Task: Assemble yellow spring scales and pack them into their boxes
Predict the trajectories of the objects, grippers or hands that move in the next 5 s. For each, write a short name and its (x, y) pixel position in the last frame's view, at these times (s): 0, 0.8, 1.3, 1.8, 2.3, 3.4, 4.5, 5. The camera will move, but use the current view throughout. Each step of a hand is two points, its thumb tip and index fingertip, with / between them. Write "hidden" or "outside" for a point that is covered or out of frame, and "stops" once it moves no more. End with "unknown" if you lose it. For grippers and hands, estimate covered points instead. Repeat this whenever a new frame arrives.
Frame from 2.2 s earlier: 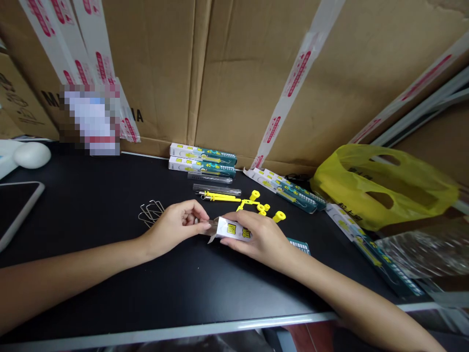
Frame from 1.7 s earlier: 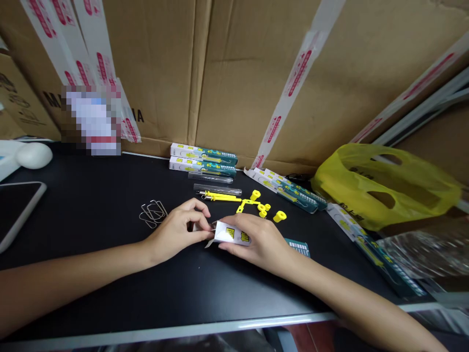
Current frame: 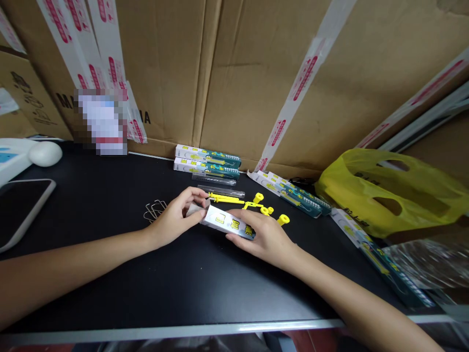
white and teal spring scale box: (243, 227) (245, 225) (245, 226) (244, 226) (244, 230) (219, 206) (211, 198) (207, 189)
left hand: (206, 212)/(207, 199) (206, 210)/(206, 210) (204, 210)/(204, 211) (204, 205)/(193, 212) (208, 208)/(195, 220) (192, 186)/(180, 185) (182, 172)/(180, 161) (174, 168)/(171, 162)
right hand: (230, 236)/(225, 217) (231, 233)/(226, 213) (230, 235)/(225, 216) (230, 234)/(225, 215) (228, 236)/(224, 216) (233, 231)/(229, 205) (231, 231)/(225, 208) (241, 219)/(238, 195)

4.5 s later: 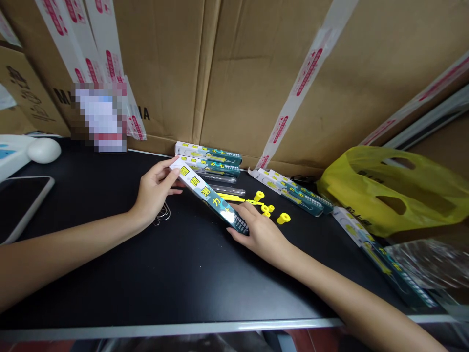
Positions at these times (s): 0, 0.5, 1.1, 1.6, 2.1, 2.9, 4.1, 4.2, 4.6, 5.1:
white and teal spring scale box: (211, 197) (207, 187) (216, 179) (225, 168) (210, 156) (208, 153) stops
yellow scale rod with spring: (233, 198) (233, 198) (233, 198) (233, 198) (233, 198) (233, 198) (213, 201) (212, 202) (209, 246) (229, 251)
left hand: (181, 170)/(179, 158) (173, 166)/(170, 160) (177, 169)/(174, 164) (184, 176)/(182, 157) (180, 164)/(170, 142) (183, 170)/(175, 149) (214, 274)/(233, 245) (213, 296)/(237, 249) outside (216, 252)/(222, 247)
right hand: (231, 229)/(226, 207) (241, 218)/(238, 193) (253, 200)/(272, 192) (267, 187)/(277, 174) (239, 173)/(242, 160) (229, 177)/(233, 162) (221, 200)/(222, 203) (221, 202)/(221, 205) (217, 247)/(213, 240) (221, 252)/(223, 255)

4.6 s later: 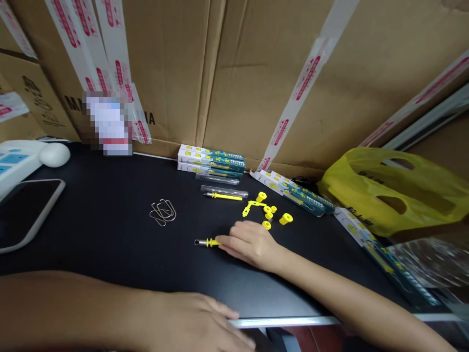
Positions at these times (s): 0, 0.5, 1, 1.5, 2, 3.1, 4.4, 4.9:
yellow scale rod with spring: (218, 242) (235, 248) (217, 223) (218, 225) (219, 225) (219, 225) (221, 235) (216, 225)
yellow round cap: (286, 218) (286, 218) (274, 216) (265, 214) (240, 223) (237, 224) (227, 235) (224, 225)
left hand: outside (222, 251)/(227, 246) (212, 227)/(219, 225) (214, 227)/(220, 226) (214, 229)/(221, 226) (215, 228)/(222, 225) (219, 236)/(220, 236) (212, 227)/(220, 219)
right hand: (222, 246)/(218, 240) (227, 251)/(229, 254) (262, 208)/(267, 206) (263, 214)/(256, 206) (239, 227)/(233, 215) (255, 222)/(251, 220) (226, 240)/(224, 241) (234, 228)/(234, 230)

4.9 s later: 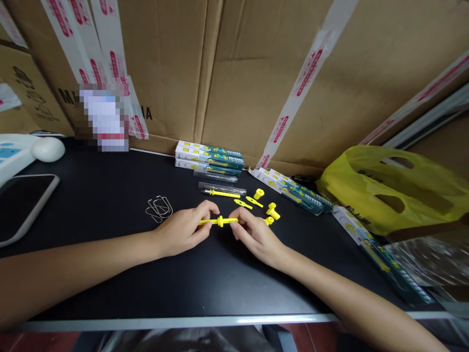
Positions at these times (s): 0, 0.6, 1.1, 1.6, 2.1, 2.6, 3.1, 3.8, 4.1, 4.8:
yellow scale rod with spring: (213, 222) (212, 229) (213, 242) (214, 259) (217, 270) (214, 244) (211, 236) (205, 223) (205, 218) (212, 228)
bunch of metal hooks: (159, 208) (159, 208) (159, 208) (153, 210) (173, 202) (191, 201) (208, 201) (225, 202) stops
single metal hook: hidden hidden hidden hidden hidden hidden hidden (220, 225) (223, 226) (225, 239)
left hand: (208, 224)/(217, 216) (217, 233)/(218, 233) (217, 246)/(218, 246) (218, 265)/(217, 262) (218, 274)/(218, 270) (218, 248)/(217, 246) (216, 239)/(214, 239) (211, 224)/(209, 225) (209, 220)/(209, 220) (215, 235)/(217, 228)
right hand: (231, 225)/(231, 227) (226, 227)/(226, 231) (185, 208)/(180, 208) (165, 218)/(158, 216) (181, 228)/(166, 216) (219, 212)/(208, 200) (218, 215)/(204, 210) (227, 224)/(226, 225) (231, 229)/(231, 231) (219, 229)/(217, 222)

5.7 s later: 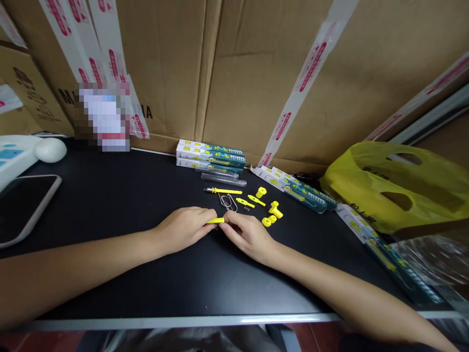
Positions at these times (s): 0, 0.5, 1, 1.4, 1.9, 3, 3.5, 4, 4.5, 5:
left hand: (215, 225)/(211, 228) (215, 217)/(213, 221) (220, 221)/(214, 228) (214, 214)/(212, 228) (212, 219)/(209, 234) stops
right hand: (222, 226)/(227, 234) (225, 218)/(227, 228) (223, 219)/(223, 223) (221, 221)/(226, 228) (219, 226)/(225, 230) (220, 224)/(224, 229) (219, 223)/(228, 226) stops

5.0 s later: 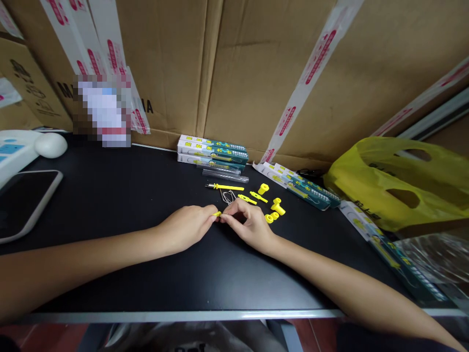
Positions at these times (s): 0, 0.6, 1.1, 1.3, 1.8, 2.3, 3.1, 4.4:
yellow scale rod with spring: (214, 215) (214, 215) (214, 215) (214, 215) (215, 217) (215, 215) (203, 226) (218, 193)
single metal hook: (221, 216) (221, 215) (222, 215) (221, 215) (222, 215) (222, 213) (226, 212) (243, 195)
left hand: (214, 216)/(213, 225) (214, 218)/(214, 224) (217, 215)/(220, 220) (218, 215)/(218, 220) (220, 214)/(218, 219) (221, 214)/(221, 218) (224, 213)/(227, 207) (207, 190)/(206, 187)
right hand: (223, 216)/(226, 221) (222, 213)/(228, 216) (221, 215)/(228, 218) (220, 216)/(227, 218) (222, 215)/(228, 220) (221, 216)/(226, 216) (223, 215)/(225, 216) (241, 196)/(243, 198)

